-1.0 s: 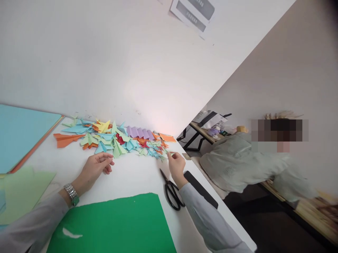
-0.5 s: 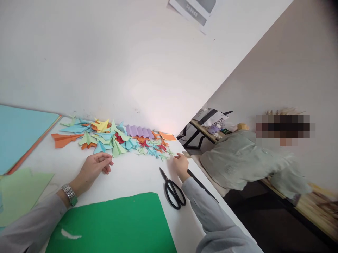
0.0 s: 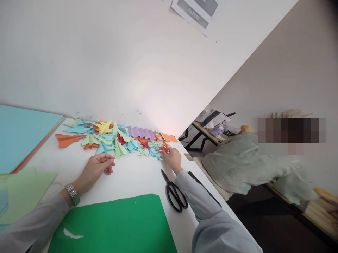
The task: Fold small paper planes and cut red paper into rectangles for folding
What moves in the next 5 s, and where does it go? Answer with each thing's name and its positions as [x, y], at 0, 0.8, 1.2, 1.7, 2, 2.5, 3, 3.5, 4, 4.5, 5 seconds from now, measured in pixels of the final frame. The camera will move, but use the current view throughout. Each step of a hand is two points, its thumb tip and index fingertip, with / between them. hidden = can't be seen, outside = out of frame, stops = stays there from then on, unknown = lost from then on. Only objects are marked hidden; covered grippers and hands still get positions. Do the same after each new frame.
left hand: [117, 158]/[114, 159] [118, 159]/[114, 160] [118, 159]/[114, 160] [117, 160]/[113, 160] [54, 155]/[61, 144] outside/[13, 160] outside/[9, 166] outside/[9, 163] outside/[9, 159] outside/[8, 168] outside/[8, 162]
right hand: [164, 151]/[165, 150] [174, 147]/[174, 147] [174, 153]/[171, 150] [133, 177]/[127, 181] [134, 176]/[129, 179] [45, 176]/[34, 172] [31, 166]/[25, 162] [26, 166]/[23, 163] [18, 173]/[18, 171] [18, 165]/[11, 172] [25, 153]/[19, 158]

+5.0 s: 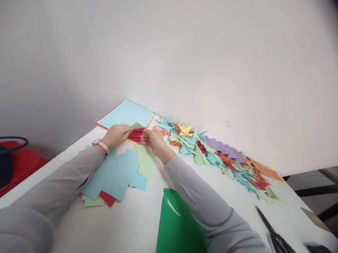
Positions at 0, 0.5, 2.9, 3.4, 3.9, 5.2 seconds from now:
large red paper sheet: [137, 135] [137, 129] hidden [232, 232] [231, 221] [208, 197]
left hand: [131, 130]/[134, 133] [124, 126]/[132, 124] unknown
right hand: [144, 131]/[143, 133] [138, 129]/[141, 126] outside outside [268, 235]/[249, 231] [236, 205]/[230, 206]

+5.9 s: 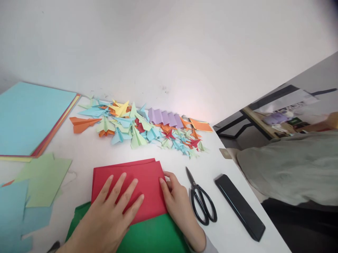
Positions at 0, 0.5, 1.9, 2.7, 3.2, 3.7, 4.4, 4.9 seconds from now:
left hand: [136, 225]/[142, 199] [127, 221]/[136, 191] [128, 222]/[137, 200] [129, 224]/[137, 202] [128, 224]/[137, 202] [129, 224]/[137, 202] stops
right hand: [162, 178]/[158, 174] [164, 185]/[164, 175] [162, 176]/[158, 169] stops

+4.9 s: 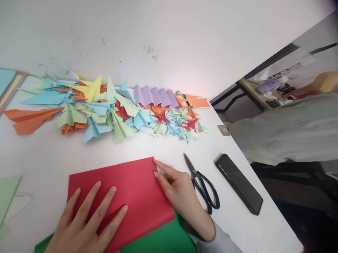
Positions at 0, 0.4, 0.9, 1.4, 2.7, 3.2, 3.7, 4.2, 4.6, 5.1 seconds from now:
left hand: [121, 242]/[127, 209] [123, 243]/[127, 209] [120, 240]/[126, 209] [118, 238]/[127, 209] [108, 234]/[113, 205] outside/[115, 202] [115, 252]/[116, 201] [109, 222]/[105, 187] [109, 222]/[106, 188] [112, 227]/[106, 188]
right hand: [157, 172]/[152, 160] [156, 171]/[151, 159] [155, 170]/[151, 158] [156, 170]/[152, 159] [150, 173]/[152, 164] stops

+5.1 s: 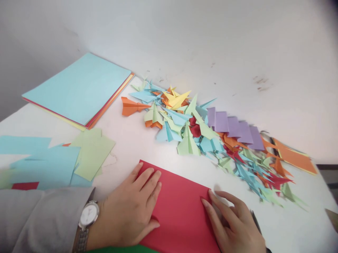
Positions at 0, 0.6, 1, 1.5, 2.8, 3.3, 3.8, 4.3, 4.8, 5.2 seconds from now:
large red paper sheet: [171, 210] [171, 211] [170, 210] [171, 210] [169, 207] [163, 206] stops
left hand: [163, 223]/[161, 185] [162, 223]/[162, 185] [162, 219]/[166, 187] [160, 212]/[170, 188] outside/[168, 187] outside/[167, 187] outside/[167, 187] outside/[174, 206] outside/[175, 213] [156, 234]/[174, 213]
right hand: [209, 203]/[207, 192] [209, 203]/[208, 192] [208, 202]/[207, 192] [212, 200]/[208, 191] [202, 200]/[205, 188] [175, 175]/[196, 186] [189, 186]/[198, 192] [196, 194]/[204, 189] [206, 198]/[205, 189] [205, 198]/[204, 190]

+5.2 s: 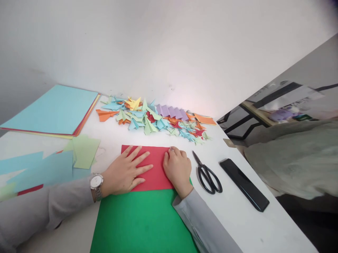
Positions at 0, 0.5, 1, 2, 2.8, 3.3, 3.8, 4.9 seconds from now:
large red paper sheet: [148, 167] [146, 167] [147, 167] [148, 165] [148, 168] [143, 155] [143, 156] [150, 154]
left hand: [145, 180]/[153, 167] [144, 201]/[159, 191] [160, 177]/[148, 177] [163, 210]/[174, 190] [189, 224]/[182, 190] [167, 196]/[173, 176] [163, 203]/[173, 177] [158, 200]/[152, 164]
right hand: [168, 153]/[168, 151] [168, 153]/[168, 152] [168, 152]/[167, 154] [169, 154]/[166, 154] [169, 153]/[167, 154] [174, 150]/[171, 144] [165, 152]/[162, 142] [151, 177]/[148, 169]

